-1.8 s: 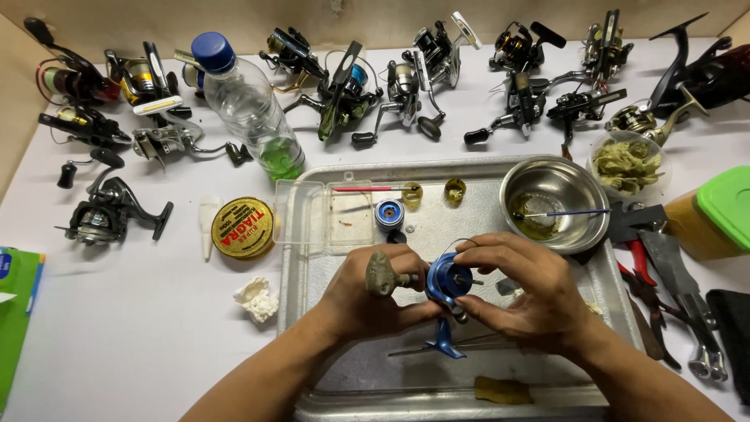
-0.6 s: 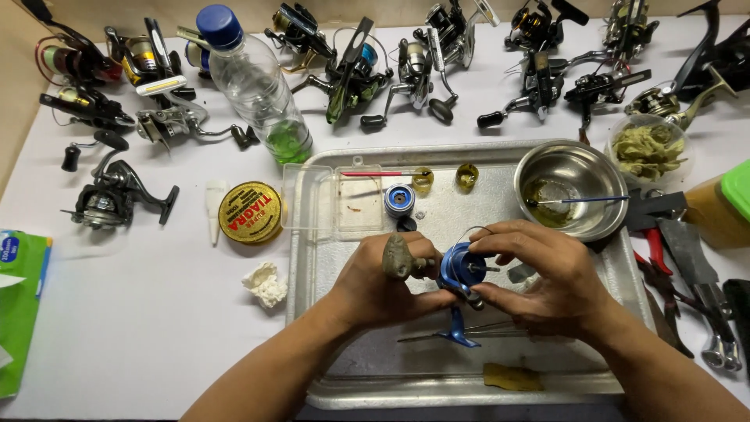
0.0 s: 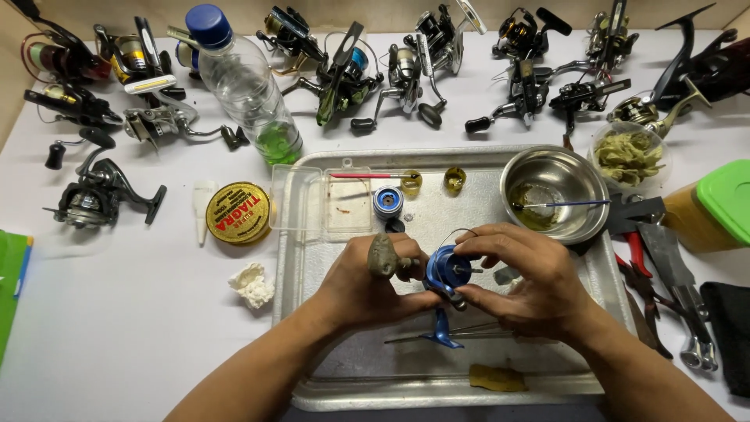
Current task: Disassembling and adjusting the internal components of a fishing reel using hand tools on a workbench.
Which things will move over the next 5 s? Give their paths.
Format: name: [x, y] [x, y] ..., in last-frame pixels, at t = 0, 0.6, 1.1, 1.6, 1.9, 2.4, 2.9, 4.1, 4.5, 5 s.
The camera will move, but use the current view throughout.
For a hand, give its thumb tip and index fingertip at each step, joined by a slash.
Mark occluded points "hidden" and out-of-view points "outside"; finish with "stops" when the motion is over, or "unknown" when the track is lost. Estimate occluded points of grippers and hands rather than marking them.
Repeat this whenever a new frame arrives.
blue fishing reel body with crank handle: [430, 279] [430, 280] [430, 279] [435, 281] [433, 279] [436, 283] [443, 283] [442, 277] [443, 283] [443, 287]
blue reel rotor with bail wire: [450, 268] [449, 271] [449, 270] [453, 272] [451, 271] [456, 272] [462, 270] [460, 264] [460, 267] [464, 272]
left hand: [442, 294]/[417, 277] [437, 296]/[414, 278] [439, 295]/[417, 275] [443, 299]/[427, 268] [443, 295]/[428, 273] [446, 301]/[427, 276] [426, 243]/[433, 244] [403, 230]/[414, 250] [410, 232]/[416, 258] [442, 301]/[416, 263]

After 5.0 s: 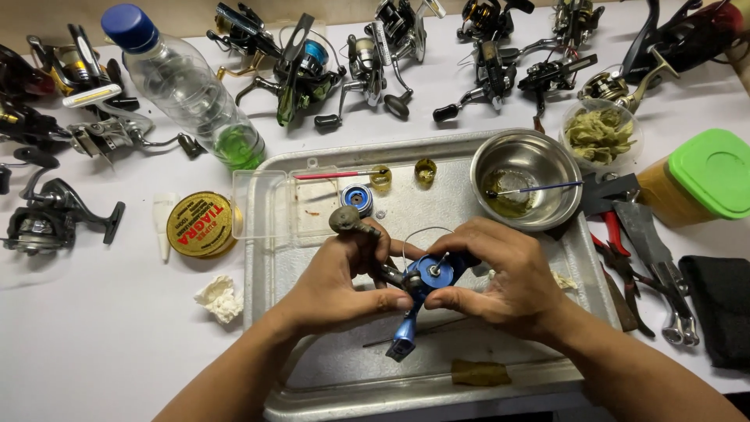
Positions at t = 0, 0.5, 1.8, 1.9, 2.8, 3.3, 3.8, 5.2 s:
blue fishing reel body with crank handle: [411, 288] [413, 286] [408, 280] [407, 280] [404, 266] [405, 252] [413, 250] [412, 256]
blue reel rotor with bail wire: [432, 271] [434, 269] [429, 262] [429, 261] [417, 250] [414, 232] [421, 227] [420, 235]
left hand: [411, 302]/[382, 265] [412, 300]/[380, 264] [410, 293]/[377, 261] [409, 295]/[376, 261] [372, 229]/[385, 253] [363, 233]/[380, 231] [346, 223]/[348, 220] [364, 229]/[362, 244]
right hand: [425, 292]/[430, 249] [426, 289]/[432, 246] [430, 281]/[443, 242] [429, 280]/[443, 241] [442, 265]/[460, 212] [428, 318]/[412, 322] [443, 302]/[437, 319] [438, 318]/[432, 326]

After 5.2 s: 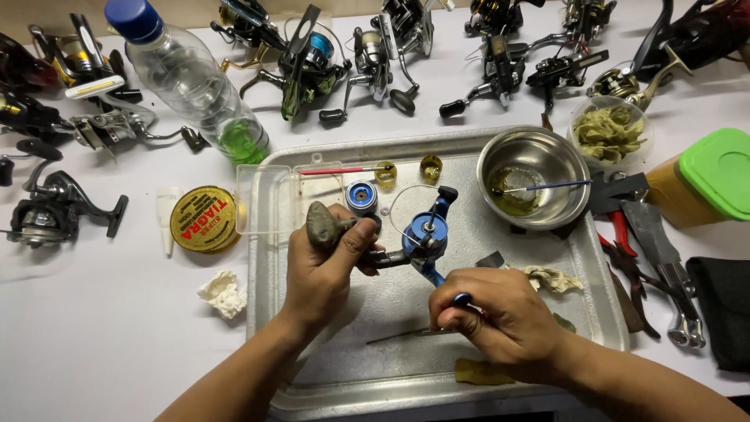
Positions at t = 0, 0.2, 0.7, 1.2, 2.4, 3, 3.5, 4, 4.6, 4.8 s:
blue fishing reel body with crank handle: [417, 253] [418, 257] [423, 248] [417, 260] [369, 247] [377, 262] [377, 267] [380, 269] [399, 269] [396, 269]
blue reel rotor with bail wire: [427, 232] [427, 235] [426, 224] [424, 236] [380, 223] [388, 237] [388, 246] [388, 248] [414, 250] [410, 253]
silver offset ring wrench: [681, 294] [681, 294] [681, 294] [681, 294] [681, 294] [681, 294] [681, 294] [681, 294] [702, 239] [734, 238]
left hand: [370, 225]/[367, 240] [371, 225]/[368, 244] [387, 246]/[378, 233] [367, 225]/[363, 226] [386, 252]/[366, 203] [394, 273]/[373, 212] [396, 277]/[378, 224] [393, 280]/[379, 225] [421, 281]/[409, 229] [416, 286]/[407, 234]
right hand: [444, 316]/[437, 324] [443, 319]/[436, 325] [465, 291]/[461, 314] [457, 300]/[449, 319] [553, 231]/[535, 220] [743, 214]/[739, 202] [736, 269]/[729, 257] [729, 254]/[724, 246] [712, 248]/[709, 251] [737, 270]/[749, 266]

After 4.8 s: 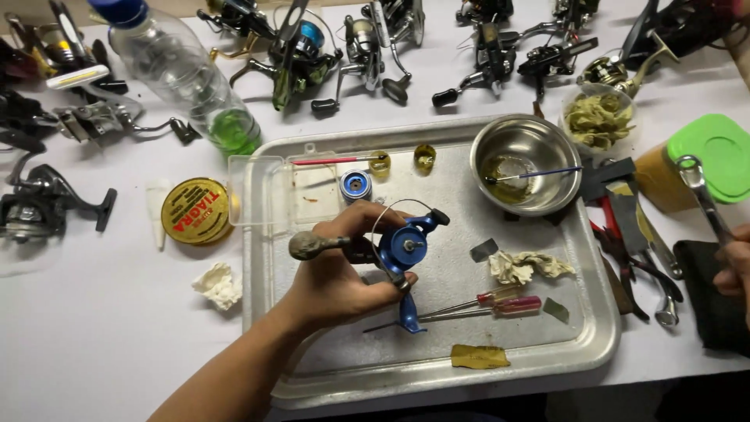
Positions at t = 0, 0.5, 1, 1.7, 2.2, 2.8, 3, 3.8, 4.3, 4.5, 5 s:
blue fishing reel body with crank handle: [393, 261] [380, 265] [380, 269] [376, 280] [391, 313] [384, 280] [381, 270] [382, 289] [371, 265] [367, 263] [381, 294]
blue reel rotor with bail wire: [407, 245] [401, 253] [402, 260] [399, 274] [416, 304] [407, 271] [401, 259] [403, 280] [389, 252] [387, 251] [405, 284]
silver offset ring wrench: [716, 223] [492, 284] [471, 284] [474, 293] [485, 283] [488, 265] [479, 267] [471, 266] [451, 272] [457, 279] [471, 271]
left hand: [413, 278]/[403, 226] [403, 281]/[403, 234] [399, 285]/[402, 242] [400, 301]/[405, 253] [397, 334]/[433, 289] [406, 302]/[413, 252] [404, 287]/[402, 242] [397, 305]/[413, 258] [397, 273]/[389, 232] [398, 270]/[390, 231] [402, 308]/[415, 263]
right hand: [719, 254]/[731, 249] [518, 292]/[505, 296] [489, 289]/[484, 298] [492, 296]/[483, 302] [498, 276]/[497, 265] [508, 271]/[509, 256] [497, 282]/[492, 271] [489, 273]/[489, 258] [461, 291]/[469, 292] [478, 282]/[475, 294] [492, 262]/[489, 257]

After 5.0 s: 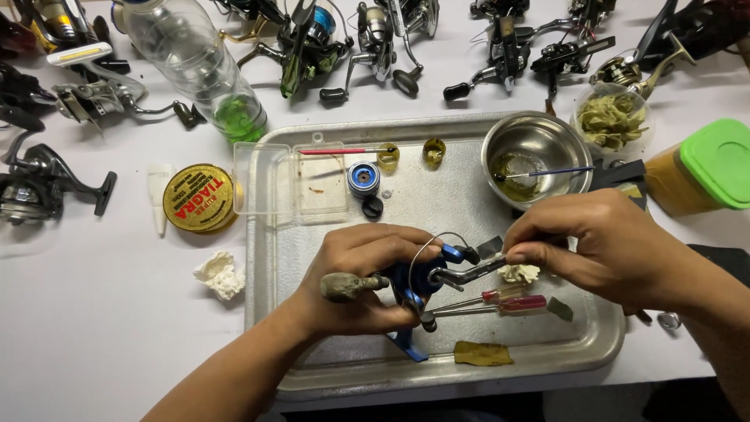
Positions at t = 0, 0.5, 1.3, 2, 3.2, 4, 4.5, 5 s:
blue fishing reel body with crank handle: [400, 285] [392, 256] [398, 248] [403, 261] [405, 273] [405, 271] stops
blue reel rotor with bail wire: [424, 275] [412, 241] [413, 235] [421, 247] [423, 256] [423, 254] stops
silver offset ring wrench: [492, 265] [463, 316] [655, 259] [666, 240] stops
left hand: [419, 300]/[436, 255] [417, 267]/[412, 221] [417, 261]/[415, 214] [416, 275]/[422, 232] [414, 283]/[429, 239] [413, 283]/[431, 241] [414, 278]/[430, 234] [410, 276]/[423, 234]
right hand: [512, 258]/[508, 253] [463, 308]/[464, 323] [653, 257]/[655, 256] [483, 256]/[484, 243] [432, 251]/[435, 239] [430, 254]/[436, 238] [432, 254]/[428, 235] [428, 253]/[434, 237]

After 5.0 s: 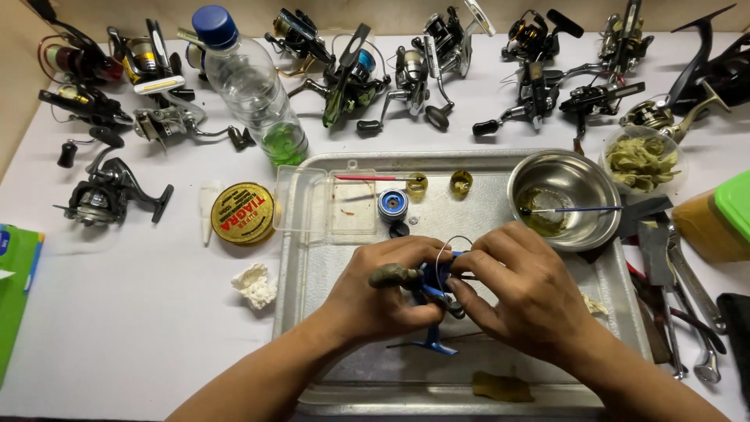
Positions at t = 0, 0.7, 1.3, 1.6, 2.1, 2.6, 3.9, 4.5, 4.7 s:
blue fishing reel body with crank handle: [424, 290] [426, 287] [416, 271] [413, 264] [424, 284] [433, 305] [410, 272] [422, 255] [431, 259]
blue reel rotor with bail wire: [441, 275] [444, 274] [434, 258] [429, 249] [443, 273] [454, 297] [459, 251] [465, 245] [465, 245]
small metal rotor nut: hidden hidden [497, 253] [465, 280] hidden hidden hidden hidden [453, 270]
left hand: [431, 299]/[446, 260] [432, 297]/[449, 255] [432, 285]/[434, 240] [431, 274]/[429, 229] [436, 300]/[416, 267] [435, 272]/[430, 278] [387, 227]/[403, 247] [381, 222]/[401, 235] [394, 226]/[406, 232]
right hand: [449, 278]/[456, 263] [452, 273]/[463, 265] [499, 250]/[506, 246] [468, 284]/[485, 279] [456, 302]/[443, 265] [459, 311]/[446, 284] [460, 264]/[461, 232] [459, 321]/[428, 299] [464, 319]/[453, 329]

